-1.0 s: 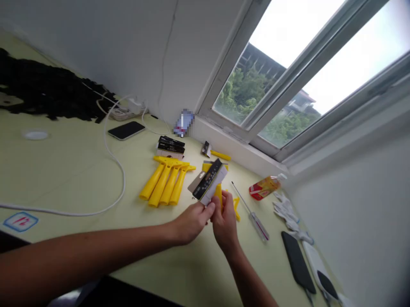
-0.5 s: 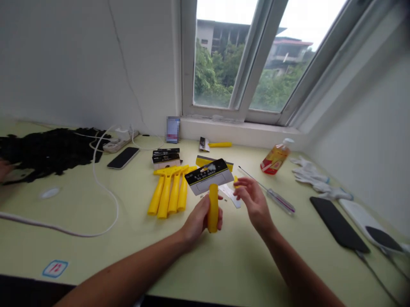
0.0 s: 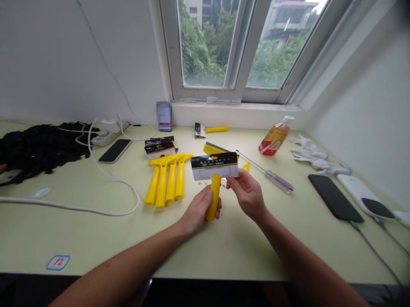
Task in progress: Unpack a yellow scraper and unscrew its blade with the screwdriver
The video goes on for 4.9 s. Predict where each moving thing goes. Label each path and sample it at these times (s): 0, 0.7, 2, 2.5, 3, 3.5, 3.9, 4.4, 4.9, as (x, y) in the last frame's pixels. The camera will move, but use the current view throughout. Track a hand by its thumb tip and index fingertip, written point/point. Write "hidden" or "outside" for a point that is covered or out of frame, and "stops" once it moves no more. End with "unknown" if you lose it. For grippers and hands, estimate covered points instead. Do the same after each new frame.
yellow scraper with T-shaped handle: (215, 187) (213, 179) (254, 162) (234, 173) (233, 172) (227, 174) (216, 180) (218, 197) (218, 214)
black and white cardboard sleeve: (215, 166) (212, 185) (170, 168) (153, 147) (152, 131) (153, 141) stops
screwdriver with purple and clear handle: (266, 173) (266, 173) (266, 173) (266, 173) (266, 173) (266, 173) (266, 173) (287, 159) (312, 148)
left hand: (214, 188)/(221, 190) (206, 184)/(215, 200) (166, 164)/(153, 152) (147, 144)/(143, 145) (148, 130)/(138, 124) (173, 151)/(174, 149) (217, 194)/(215, 197) (207, 206)/(213, 197) (207, 215)/(210, 217)
right hand: (229, 179)/(228, 176) (239, 172)/(228, 193) (252, 164)/(246, 160) (232, 176)/(227, 171) (231, 177)/(226, 172) (225, 181)/(221, 175) (240, 184)/(234, 183) (297, 161)/(304, 159) (404, 95)/(345, 106)

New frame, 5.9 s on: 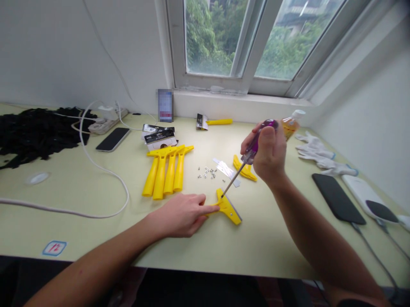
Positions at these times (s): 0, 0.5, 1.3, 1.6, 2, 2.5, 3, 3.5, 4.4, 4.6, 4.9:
yellow scraper with T-shaped handle: (216, 208) (215, 208) (215, 206) (215, 205) (215, 205) (215, 205) (213, 205) (212, 201) stops
screwdriver with purple and clear handle: (247, 159) (240, 166) (246, 168) (246, 169) (248, 166) (247, 165) (250, 165) (244, 158) (241, 160) (238, 158) (240, 162)
left hand: (204, 219)/(220, 211) (205, 218)/(219, 210) (207, 218)/(224, 207) (207, 217)/(223, 207) (208, 217)/(223, 207) (205, 218)/(223, 206) (205, 217)/(222, 204) (203, 214)/(220, 201) stops
right hand: (264, 126)/(252, 130) (243, 140)/(243, 116) (250, 144)/(245, 139) (250, 149)/(247, 144) (253, 143)/(258, 150) (250, 147)/(253, 145) (254, 152)/(248, 134) (251, 136)/(255, 137) (248, 131)/(247, 124) (246, 138)/(239, 129) (247, 140)/(236, 129)

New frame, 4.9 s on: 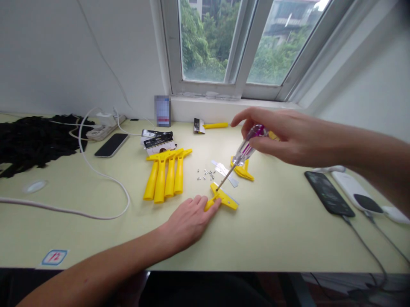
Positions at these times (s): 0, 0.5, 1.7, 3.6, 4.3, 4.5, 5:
screwdriver with purple and clear handle: (237, 161) (244, 156) (264, 156) hidden (269, 169) (267, 171) (267, 177)
right hand: (242, 141)/(233, 131) (245, 139)/(242, 134) (282, 141)/(272, 140) unknown

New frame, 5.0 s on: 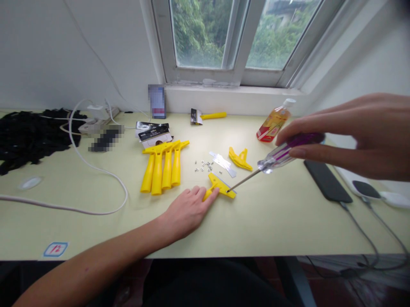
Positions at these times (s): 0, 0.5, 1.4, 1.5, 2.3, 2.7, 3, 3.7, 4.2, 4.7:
screwdriver with purple and clear handle: (265, 165) (265, 165) (260, 164) (258, 165) (263, 159) (263, 156) (262, 154) (256, 154) stops
right hand: (296, 158)/(274, 144) (290, 156)/(277, 143) (268, 150)/(264, 140) (269, 152)/(265, 141) (269, 144)/(275, 132) unknown

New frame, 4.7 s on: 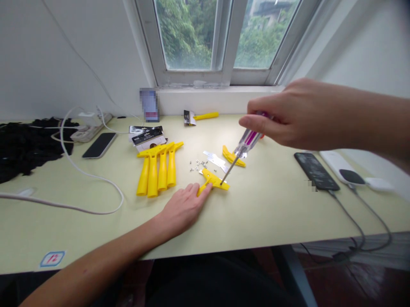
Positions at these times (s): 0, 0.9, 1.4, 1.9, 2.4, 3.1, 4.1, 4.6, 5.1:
yellow scraper with T-shaped handle: (203, 188) (203, 186) (203, 187) (202, 185) (200, 184) (158, 160) (155, 173) stops
screwdriver with purple and clear handle: (240, 151) (245, 152) (246, 152) hidden hidden (256, 139) (247, 149) stops
yellow plastic blade clamp plate: hidden hidden hidden (211, 177) (211, 177) (211, 177) (213, 174) (233, 157) (233, 159)
left hand: (197, 200)/(210, 185) (196, 201)/(209, 185) (197, 200)/(210, 184) (195, 200)/(209, 181) (195, 199)/(207, 179) (161, 159)/(163, 151) (205, 206)/(212, 198) (211, 222)/(217, 192) (206, 202)/(206, 177)
right hand: (245, 129)/(246, 127) (243, 134)/(250, 123) (251, 138)/(253, 128) unknown

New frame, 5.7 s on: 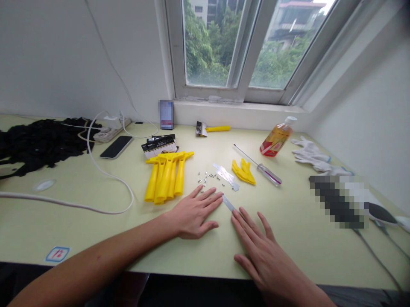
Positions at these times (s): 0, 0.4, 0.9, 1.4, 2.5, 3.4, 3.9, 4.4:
thin metal scraper blade: (230, 206) (231, 208) (249, 241) (266, 252) (222, 173) stops
yellow scraper with cardboard sleeve: (213, 129) (213, 129) (213, 129) (213, 129) (213, 129) (213, 129) (209, 125) (205, 120)
left hand: (219, 225)/(225, 199) (226, 219)/(229, 193) (231, 214)/(235, 189) (227, 211)/(232, 189) (224, 196)/(218, 174) (224, 229)/(239, 193) unknown
right hand: (238, 252)/(232, 219) (243, 252)/(235, 222) (283, 281)/(262, 260) (298, 275)/(284, 259) (224, 189)/(216, 175) (222, 153)/(218, 146) unknown

